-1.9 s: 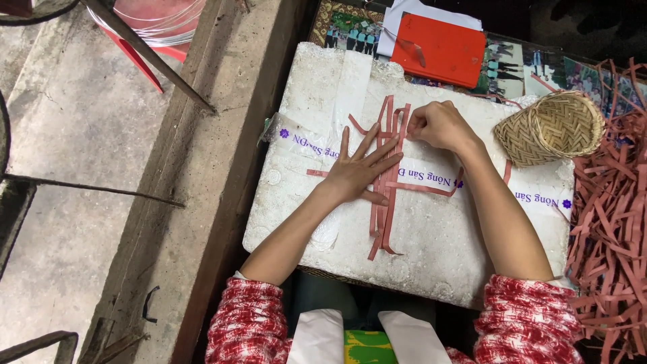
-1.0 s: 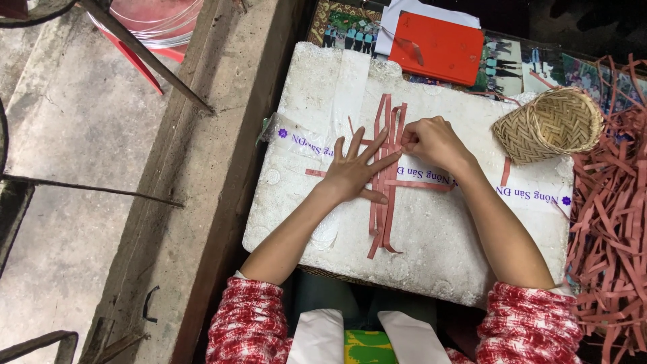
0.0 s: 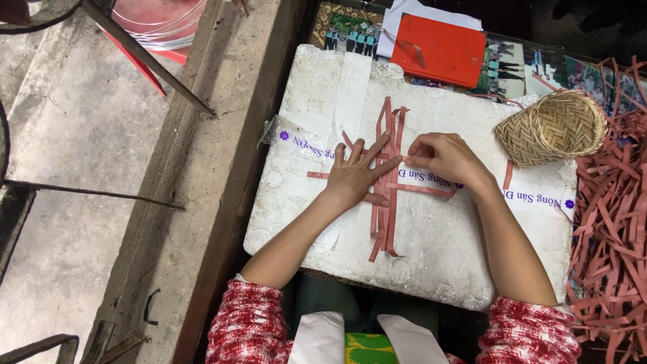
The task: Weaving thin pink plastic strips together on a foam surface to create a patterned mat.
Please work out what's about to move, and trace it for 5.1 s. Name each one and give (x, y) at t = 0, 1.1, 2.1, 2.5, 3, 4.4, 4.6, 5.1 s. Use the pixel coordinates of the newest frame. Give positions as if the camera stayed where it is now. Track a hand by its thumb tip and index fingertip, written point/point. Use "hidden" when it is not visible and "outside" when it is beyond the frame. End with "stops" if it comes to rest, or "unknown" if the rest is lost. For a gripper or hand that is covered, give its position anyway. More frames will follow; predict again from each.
thin curved pink plastic strip: (397, 162) (400, 170) (396, 179) (394, 180) (395, 181) (395, 181) (395, 181) hidden
left hand: (388, 208)/(397, 162) (389, 207)/(400, 155) (390, 208)/(399, 154) (389, 208)/(399, 155) (387, 208)/(409, 158) (380, 201)/(373, 164) (380, 201)/(373, 168) (383, 201)/(381, 166)
right hand: (410, 165)/(410, 158) (411, 171)/(407, 172) (404, 180)/(405, 179) (396, 197)/(395, 187) (395, 198)/(393, 188) (394, 198)/(400, 171) stops

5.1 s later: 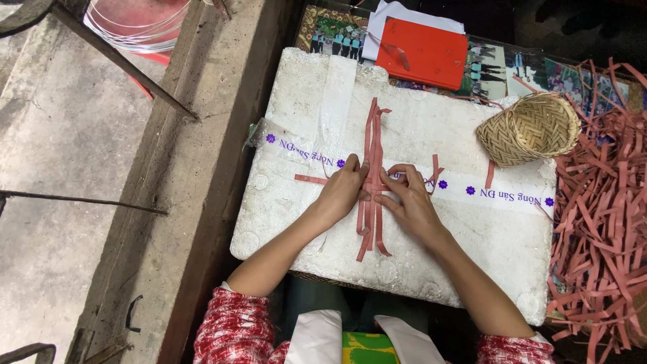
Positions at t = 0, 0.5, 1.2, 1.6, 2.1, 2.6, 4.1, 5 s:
left hand: (368, 201)/(366, 166) (367, 199)/(365, 177) (368, 197)/(369, 179) (368, 198)/(369, 180) (368, 199)/(366, 180) (367, 198)/(366, 180) stops
right hand: (376, 200)/(380, 172) (375, 199)/(384, 172) (374, 198)/(382, 177) (380, 194)/(383, 179) (378, 192)/(381, 184) (379, 190)/(380, 184) (387, 208)/(388, 220) (364, 210)/(371, 219)

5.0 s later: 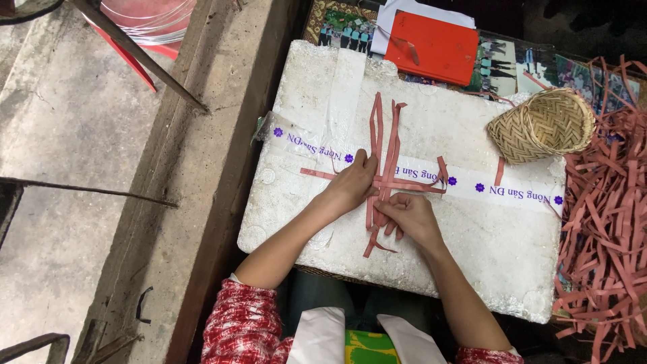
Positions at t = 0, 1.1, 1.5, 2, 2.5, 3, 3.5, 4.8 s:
pink plastic strip with hooked tip: (388, 176) (440, 188) (500, 189) (473, 184) stops
long pink plastic strip: (390, 176) (445, 182) (500, 183) stops
pink plastic strip with bent end: (394, 185) (394, 185) (394, 185) (394, 185) (390, 184) (393, 188) (496, 165) (388, 182)
right hand: (374, 205)/(380, 214) (432, 220)/(431, 225) (503, 220)/(505, 233) (460, 199)/(469, 184) (399, 189)/(401, 185) (446, 203)/(443, 201) (551, 180)/(538, 172) (396, 181)/(392, 180)

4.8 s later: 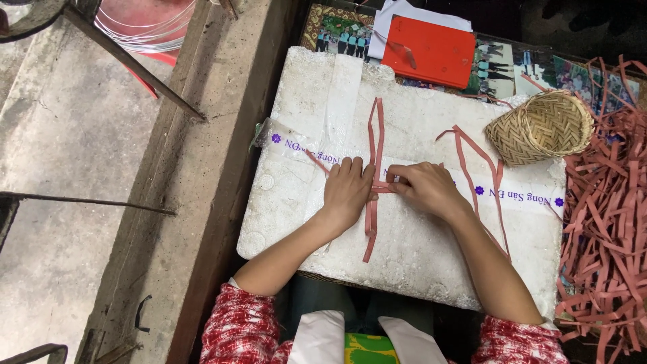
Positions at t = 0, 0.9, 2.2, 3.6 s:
left hand: (373, 196)/(366, 174) (375, 197)/(364, 183) (359, 184)/(357, 177) (363, 210)/(372, 190)
right hand: (394, 186)/(389, 185) (382, 189)/(379, 181) (389, 208)/(377, 188) (470, 217)/(486, 209)

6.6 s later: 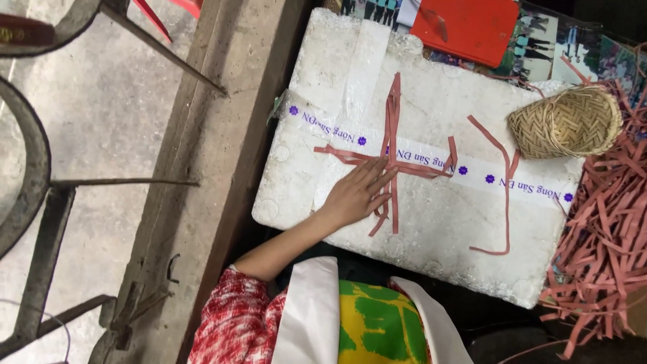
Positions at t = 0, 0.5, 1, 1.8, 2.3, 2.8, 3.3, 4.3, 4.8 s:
pink plastic strip with hooked tip: (393, 157) (402, 173) (407, 175) (406, 179) (417, 182) (412, 180) (418, 181) (416, 175) (416, 173)
narrow pink plastic strip: (384, 150) (384, 150) (384, 150) (384, 150) (393, 170) stops
straight pink plastic strip: (390, 157) (390, 157) (390, 157) (403, 185) (402, 184) (406, 183) (404, 181) stops
left hand: (391, 198)/(397, 171) (401, 213)/(407, 186) (402, 213)/(412, 187) (396, 219)/(405, 184) (395, 217)/(402, 183) (396, 220)/(397, 181) stops

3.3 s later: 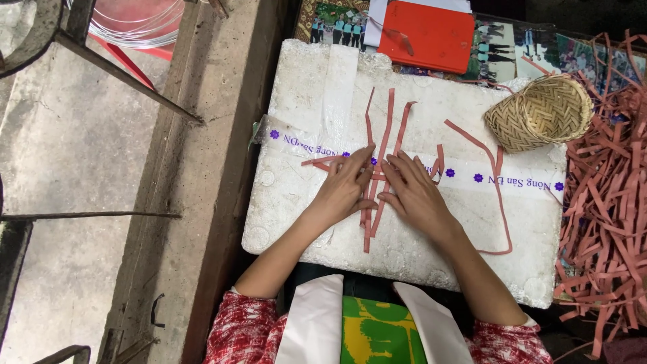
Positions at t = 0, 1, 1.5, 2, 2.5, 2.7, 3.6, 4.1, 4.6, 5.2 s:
long pink plastic strip: (498, 190) (498, 190) (498, 190) (498, 190) (498, 190) (498, 190) (498, 190) (496, 153) (384, 159) (384, 166)
left hand: (377, 207)/(370, 168) (377, 209)/(371, 170) (376, 206)/(370, 169) (378, 207)/(371, 170) (378, 207)/(373, 170) (376, 206)/(375, 170) (374, 204)/(382, 171) (374, 202)/(380, 171) (374, 204)/(382, 172) (374, 205)/(385, 177)
right hand: (377, 197)/(381, 165) (376, 189)/(376, 171) (377, 177)/(377, 171) (385, 183)/(385, 159) (374, 188)/(378, 165) (375, 189)/(381, 167) (450, 180)/(456, 166) (493, 197)/(495, 193) (390, 189)/(399, 179) (384, 193)/(392, 185)

